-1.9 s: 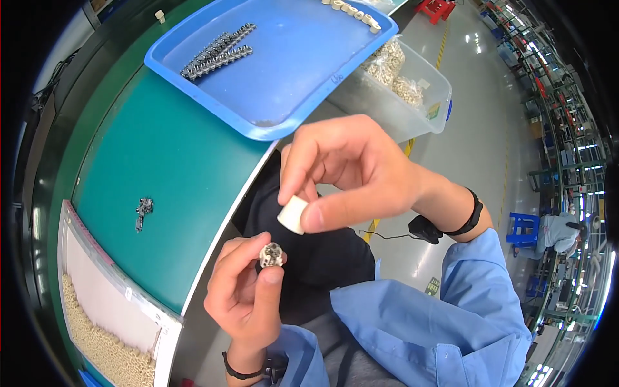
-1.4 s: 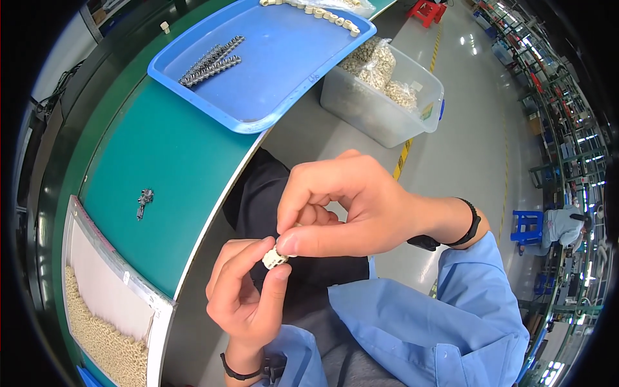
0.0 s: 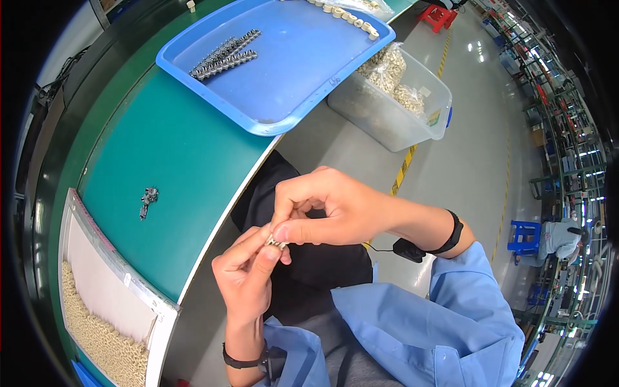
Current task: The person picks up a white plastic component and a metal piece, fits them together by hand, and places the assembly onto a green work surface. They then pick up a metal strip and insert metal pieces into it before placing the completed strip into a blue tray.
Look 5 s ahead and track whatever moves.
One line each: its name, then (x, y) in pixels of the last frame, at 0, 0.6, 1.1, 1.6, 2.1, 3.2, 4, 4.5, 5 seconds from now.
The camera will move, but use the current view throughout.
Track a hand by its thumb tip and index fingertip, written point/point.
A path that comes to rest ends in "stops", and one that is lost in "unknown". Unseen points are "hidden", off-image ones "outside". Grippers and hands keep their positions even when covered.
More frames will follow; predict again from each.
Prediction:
white plastic cap: hidden (179, 248) (62, 85) (134, 33) outside stops
white plastic base with metal insert: (275, 242) (163, 180) (60, 94) (135, 38) outside stops
white plastic base: hidden hidden hidden hidden hidden hidden (101, 287) (222, 270) (245, 267)
small metal piece: hidden hidden hidden hidden hidden hidden hidden (234, 232) (265, 253)
left hand: (278, 248)/(278, 220) (201, 256)/(186, 233) (88, 130)/(87, 127) (134, 65)/(133, 66) (117, 75)/(113, 74) (68, 268)/(66, 267) (102, 293)/(91, 288) (235, 269)/(208, 254) (259, 265)/(240, 245)
right hand: (282, 243)/(281, 241) (185, 241)/(186, 227) (165, 200)/(160, 193) (167, 201)/(167, 195) (169, 210)/(167, 202) (187, 194)/(182, 195) (188, 218)/(182, 212) (244, 239)/(234, 229) (281, 259)/(259, 246)

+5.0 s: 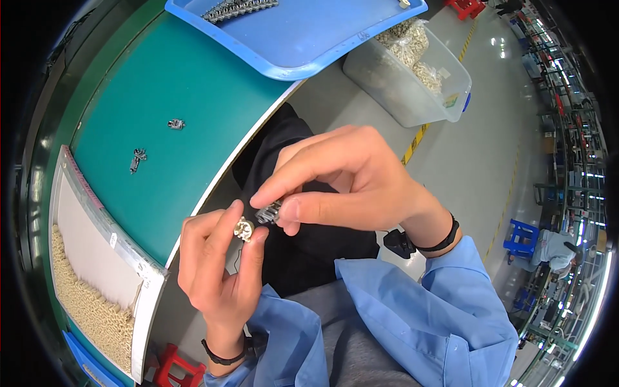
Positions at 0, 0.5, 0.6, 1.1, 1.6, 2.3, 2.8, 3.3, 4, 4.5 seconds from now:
white plastic base: (243, 229) (255, 237) (257, 237) (249, 244) (210, 215) (217, 207) (225, 200) (287, 219) (299, 236) hidden
small metal piece: (269, 213) (257, 235) (258, 236) (251, 243) (207, 210) (216, 204) (223, 198) (288, 215) hidden hidden
white plastic cap: hidden hidden hidden hidden hidden hidden (314, 102) (310, 194) (309, 230) (219, 205)
left hand: (259, 228)/(239, 202) (251, 234)/(239, 207) (252, 234)/(242, 207) (250, 235)/(240, 211) (218, 215)/(198, 196) (217, 219)/(201, 201) (217, 216)/(196, 193) (261, 235)/(242, 212) (286, 225)/(280, 203) (218, 208)/(203, 190)
right hand: (289, 222)/(263, 203) (273, 235)/(261, 225) (275, 235)/(266, 223) (268, 243)/(249, 218) (297, 2)/outside outside (332, 84)/(304, 65) (327, 204)/(299, 174) (317, 230)/(296, 206) (226, 210)/(187, 176)

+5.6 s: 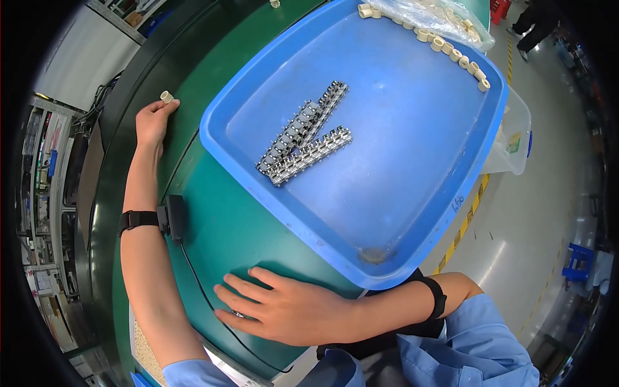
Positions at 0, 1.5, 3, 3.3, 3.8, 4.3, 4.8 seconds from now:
white plastic base: (171, 102) (131, 162) stops
white plastic cap: (166, 97) (124, 155) stops
small metal piece: hidden (239, 312) outside outside outside outside outside
left hand: (176, 103)/(174, 106) (148, 335)/(144, 333) outside outside outside outside outside
right hand: (256, 323)/(227, 307) (246, 316)/(237, 313) outside outside outside outside outside

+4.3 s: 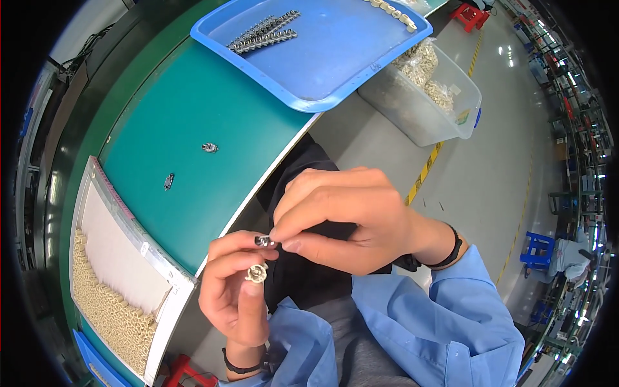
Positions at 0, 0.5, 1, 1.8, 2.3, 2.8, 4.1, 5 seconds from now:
white plastic base: (256, 274) (259, 264) (257, 261) (258, 277) (269, 278) (277, 280) (246, 190) (273, 259)
small metal piece: (264, 241) (264, 241) (279, 245) (271, 279) (276, 282) (278, 283) (245, 212) (285, 232)
white plastic cap: hidden hidden hidden hidden hidden hidden outside (298, 307)
left hand: (256, 279)/(258, 252) (262, 273)/(260, 249) (261, 268)/(246, 251) (264, 282)/(237, 274) (272, 286)/(245, 278) (278, 285)/(255, 278) (254, 220)/(238, 195) (295, 244)/(276, 218)
right hand: (290, 247)/(282, 238) (283, 248)/(278, 237) (290, 254)/(280, 240) (287, 281)/(284, 270) (288, 285)/(291, 280) (292, 285)/(297, 277) (361, 1)/(363, 9) (336, 230)/(312, 244)

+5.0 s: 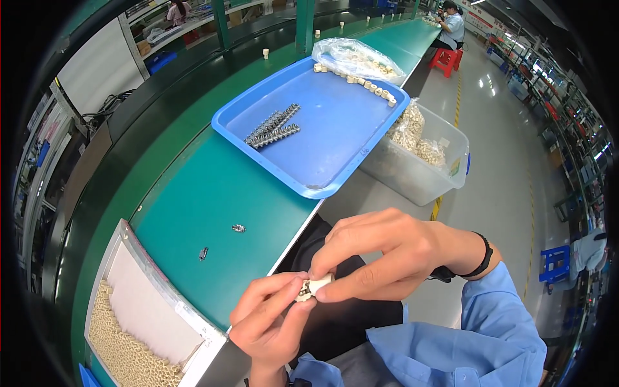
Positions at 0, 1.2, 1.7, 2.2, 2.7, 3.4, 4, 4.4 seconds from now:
white plastic base: (304, 291) hidden (180, 167) (209, 103) (215, 101) (243, 76) stops
white plastic cap: (320, 284) (265, 272) (181, 160) (207, 98) (212, 96) (241, 71) stops
strip of metal pieces: (276, 136) (276, 136) (276, 136) (278, 135) (299, 117) (231, 233) (281, 344) (273, 239)
left hand: (313, 298)/(298, 278) (272, 271)/(261, 255) (190, 154)/(186, 151) (218, 94)/(215, 95) (219, 95)/(216, 95) (232, 234)/(245, 231) (225, 343)/(227, 321) (269, 242)/(281, 254)
right hand: (341, 280)/(326, 289) (280, 260)/(262, 244) (302, 120)/(295, 113) (296, 140)/(297, 130) (302, 117)/(308, 123) (261, 223)/(257, 224) (275, 312)/(276, 313) (272, 224)/(278, 235)

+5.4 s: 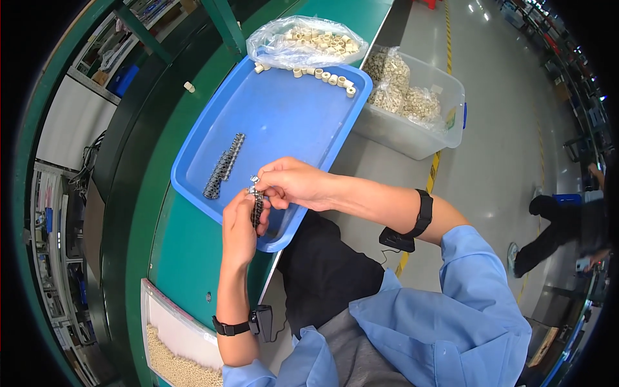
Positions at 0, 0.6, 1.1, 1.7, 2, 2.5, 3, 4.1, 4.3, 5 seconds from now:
strip of metal pieces: (256, 205) (253, 208) (250, 210) (250, 222) (250, 222) (250, 223) (254, 222) (231, 232) (227, 234) hidden
left hand: (249, 195)/(266, 203) (246, 194)/(257, 201) (244, 202)/(256, 205) (246, 213)/(246, 200) (245, 216)/(245, 201) (242, 220)/(240, 197) (245, 212)/(240, 194) (213, 213)/(224, 209) (196, 219)/(205, 204) (194, 218)/(203, 195)
right hand: (257, 185)/(268, 192) (265, 173)/(264, 172) (254, 205)/(256, 208) (256, 212)/(258, 215) (254, 201)/(255, 206) (255, 199)/(251, 196) (256, 211)/(257, 212) (242, 233)/(251, 232) (238, 230)/(243, 232) (229, 234)/(236, 234)

